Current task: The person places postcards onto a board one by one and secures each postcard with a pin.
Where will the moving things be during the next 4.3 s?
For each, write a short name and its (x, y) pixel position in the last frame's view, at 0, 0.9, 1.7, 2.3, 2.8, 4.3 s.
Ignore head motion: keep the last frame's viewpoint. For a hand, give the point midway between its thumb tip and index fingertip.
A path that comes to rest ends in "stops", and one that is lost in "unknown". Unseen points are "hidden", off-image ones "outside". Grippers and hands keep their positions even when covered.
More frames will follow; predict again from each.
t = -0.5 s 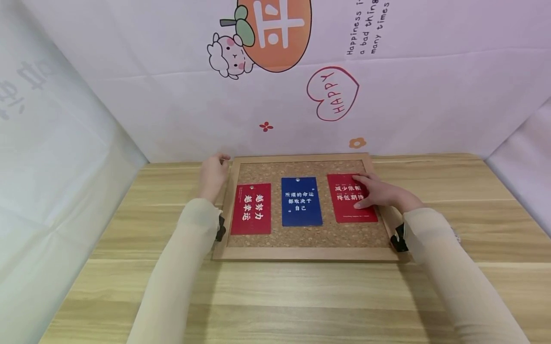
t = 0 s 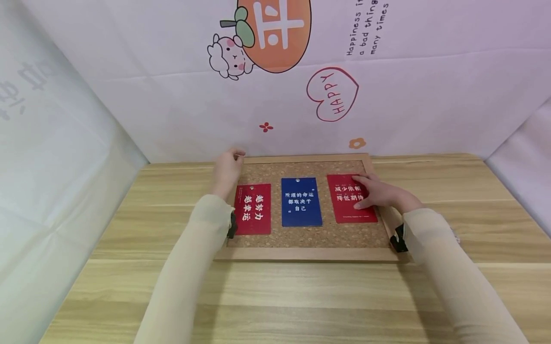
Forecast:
small push pin: (244, 157) (278, 157) (307, 159) (322, 164) (327, 168) (342, 174)
left hand: (249, 155) (284, 156) (312, 158) (327, 163) (333, 167) (346, 171)

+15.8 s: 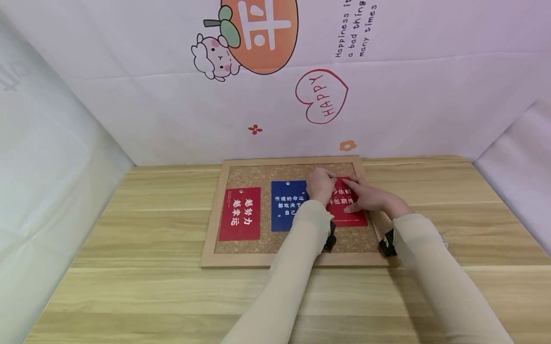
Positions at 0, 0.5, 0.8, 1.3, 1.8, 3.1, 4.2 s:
left hand: (343, 176) (343, 176) (340, 175) (340, 176) (340, 177) (340, 177) (328, 168)

